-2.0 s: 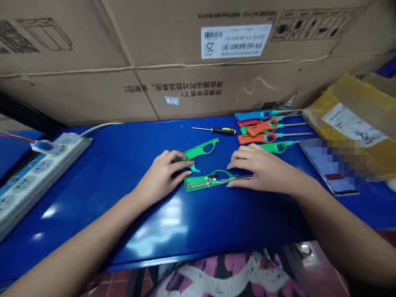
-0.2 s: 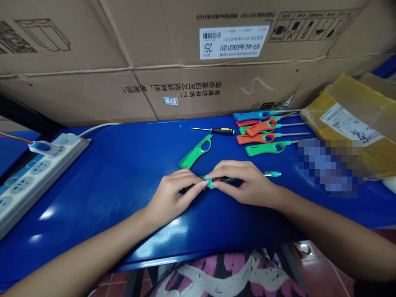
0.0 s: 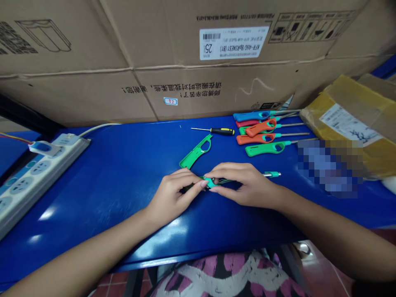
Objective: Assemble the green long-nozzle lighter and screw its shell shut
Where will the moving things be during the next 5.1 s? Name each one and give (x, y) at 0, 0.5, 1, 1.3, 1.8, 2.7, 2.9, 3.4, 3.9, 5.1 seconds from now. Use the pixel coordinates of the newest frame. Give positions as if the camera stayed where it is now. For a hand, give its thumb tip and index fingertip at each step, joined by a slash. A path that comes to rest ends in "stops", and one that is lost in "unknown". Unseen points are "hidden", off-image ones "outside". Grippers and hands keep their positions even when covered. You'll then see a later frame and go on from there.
small teal trigger piece: (210, 182) (220, 176) (219, 177) (217, 178) (219, 178) (219, 178) (219, 176) (220, 177) (217, 177) (216, 178)
left hand: (207, 184)/(208, 190) (206, 191)/(209, 171) (203, 190)/(208, 179) (203, 190)/(210, 179) (203, 189)/(208, 177) (203, 190)/(215, 183) (203, 190)/(216, 183) (203, 191)/(216, 183) (203, 191)/(218, 184) (204, 190)/(213, 176)
right hand: (214, 189)/(204, 181) (222, 179)/(217, 176) (223, 181)/(217, 178) (221, 180)/(216, 179) (227, 181)/(227, 179) (231, 188)/(233, 190) (227, 177)/(224, 177) (226, 181)/(225, 178) (224, 179)/(221, 182) (225, 180)/(230, 184)

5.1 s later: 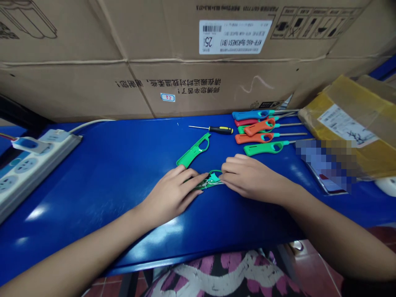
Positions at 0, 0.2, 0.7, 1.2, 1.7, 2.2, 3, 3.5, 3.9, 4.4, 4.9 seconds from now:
green long-nozzle lighter body: (214, 179) (213, 178) (215, 180) (216, 178) (214, 177) (213, 175) (210, 173) stops
small teal trigger piece: (214, 177) (213, 177) (212, 179) (212, 177) (211, 177) (210, 176) (207, 174) stops
left hand: (201, 190)/(210, 176) (201, 191)/(209, 177) (201, 191)/(210, 176) (199, 189)/(210, 177) (197, 187)/(211, 175) (196, 186)/(210, 173) (193, 180)/(206, 169) (187, 185)/(211, 176) (190, 185)/(207, 176) stops
right hand: (223, 180)/(227, 184) (223, 182)/(227, 188) (216, 180)/(214, 174) (226, 188)/(227, 176) (234, 176)/(236, 179) (230, 176)/(224, 170) (227, 171)/(229, 177) (225, 173)/(227, 172) (215, 176)/(216, 176) (219, 174)/(213, 176) (221, 172)/(213, 174)

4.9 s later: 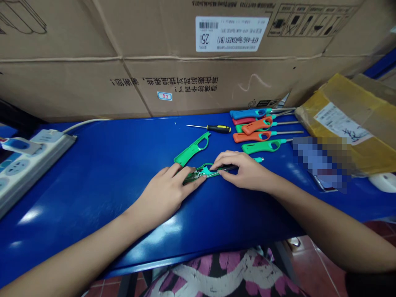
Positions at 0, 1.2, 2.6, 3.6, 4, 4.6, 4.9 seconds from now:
green long-nozzle lighter body: (209, 171) (210, 170) (206, 182) (206, 177) stops
green lighter shell cover: (192, 149) (192, 149) (192, 149) (195, 148) (192, 159) (201, 158) (198, 165)
small teal trigger piece: (207, 172) (208, 171) (201, 183) (204, 178) stops
left hand: (188, 184)/(206, 176) (189, 186)/(204, 175) (198, 188)/(204, 175) (184, 157)/(181, 146) (176, 156)/(175, 152) (172, 164)/(181, 161) (188, 178)/(188, 163)
right hand: (220, 171)/(211, 173) (223, 172)/(225, 172) (216, 183)/(216, 181) (217, 177)/(217, 175) (219, 161)/(216, 148) (226, 154)/(224, 155) (226, 158)/(224, 155)

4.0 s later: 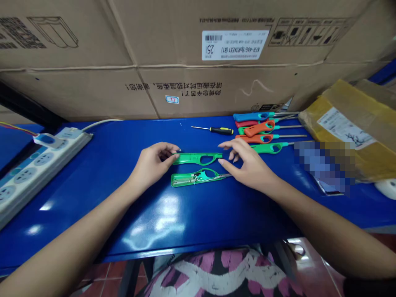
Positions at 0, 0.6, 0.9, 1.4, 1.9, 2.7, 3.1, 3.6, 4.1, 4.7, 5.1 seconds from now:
green lighter shell cover: (195, 158) (203, 156) (200, 163) (198, 175) (197, 175) (196, 174) (197, 174) (201, 173) stops
left hand: (180, 155)/(179, 151) (176, 161)/(184, 158) (190, 174)/(191, 161) (185, 187)/(192, 173) (184, 184)/(191, 174) (185, 181)/(189, 173) (187, 181)/(190, 172) (189, 182)/(194, 171) (194, 181)/(200, 171) (192, 181)/(199, 173) (195, 181)/(199, 169)
right hand: (221, 160)/(218, 148) (226, 153)/(226, 155) (226, 157)/(225, 154) (225, 178)/(224, 175) (224, 179)/(223, 179) (221, 178)/(223, 179) (222, 178)/(223, 177) (219, 178)/(226, 173) (214, 177)/(209, 169) (215, 177)/(211, 170) (217, 174)/(215, 167)

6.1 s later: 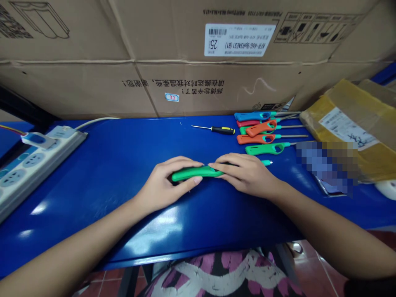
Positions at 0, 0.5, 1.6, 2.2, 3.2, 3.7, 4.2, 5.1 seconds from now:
green long-nozzle lighter body: (210, 172) (211, 179) (217, 166) (215, 173) (214, 175) (217, 175) (220, 177) (218, 175)
green lighter shell cover: (198, 172) (201, 178) (206, 167) (205, 172) (205, 174) (207, 173) stops
black and yellow screwdriver: (219, 130) (219, 130) (219, 130) (219, 130) (219, 130) (206, 128) (205, 130) (223, 148)
tiny silver screw: (181, 125) (181, 125) (181, 125) (181, 125) (181, 125) (181, 125) (181, 125) (179, 151)
left hand: (200, 177)/(205, 166) (202, 187)/(210, 179) (192, 176)/(197, 167) (194, 159)/(198, 166) (197, 181)/(200, 168) (196, 180)/(198, 169) (196, 175)/(195, 160) (184, 157)/(177, 146)
right hand: (219, 175)/(210, 167) (211, 184)/(206, 179) (226, 168)/(227, 166) (216, 182)/(209, 163) (214, 161)/(211, 149) (213, 132)/(210, 129) (209, 134)/(205, 130) (226, 149)/(223, 142)

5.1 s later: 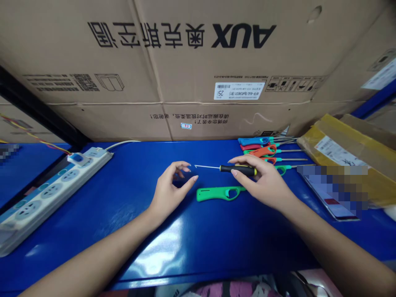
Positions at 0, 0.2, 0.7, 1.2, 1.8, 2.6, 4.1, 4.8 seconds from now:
green long-nozzle lighter body: (229, 193) (229, 193) (229, 193) (229, 193) (229, 193) (229, 193) (233, 207) (233, 207)
green lighter shell cover: (220, 193) (220, 193) (220, 193) (220, 193) (220, 193) (220, 193) (228, 206) (228, 206)
black and yellow screwdriver: (231, 169) (232, 173) (238, 165) (237, 178) (236, 180) (234, 182) (242, 190) (242, 195)
tiny silver screw: (195, 170) (195, 175) (200, 183) (199, 188) (200, 188) (199, 188) hidden hidden
left hand: (196, 176)/(190, 166) (200, 181)/(199, 170) (200, 185)/(201, 184) (200, 189)/(201, 188) (200, 189)/(201, 189) (199, 189)/(199, 190) (221, 217)/(219, 203) (220, 217)/(219, 203)
right hand: (234, 170)/(230, 164) (235, 173)/(233, 169) (245, 163)/(244, 161) (239, 177)/(241, 175) (238, 181)/(239, 177) (229, 185)/(232, 180) (233, 194)/(240, 184) (233, 202)/(238, 192)

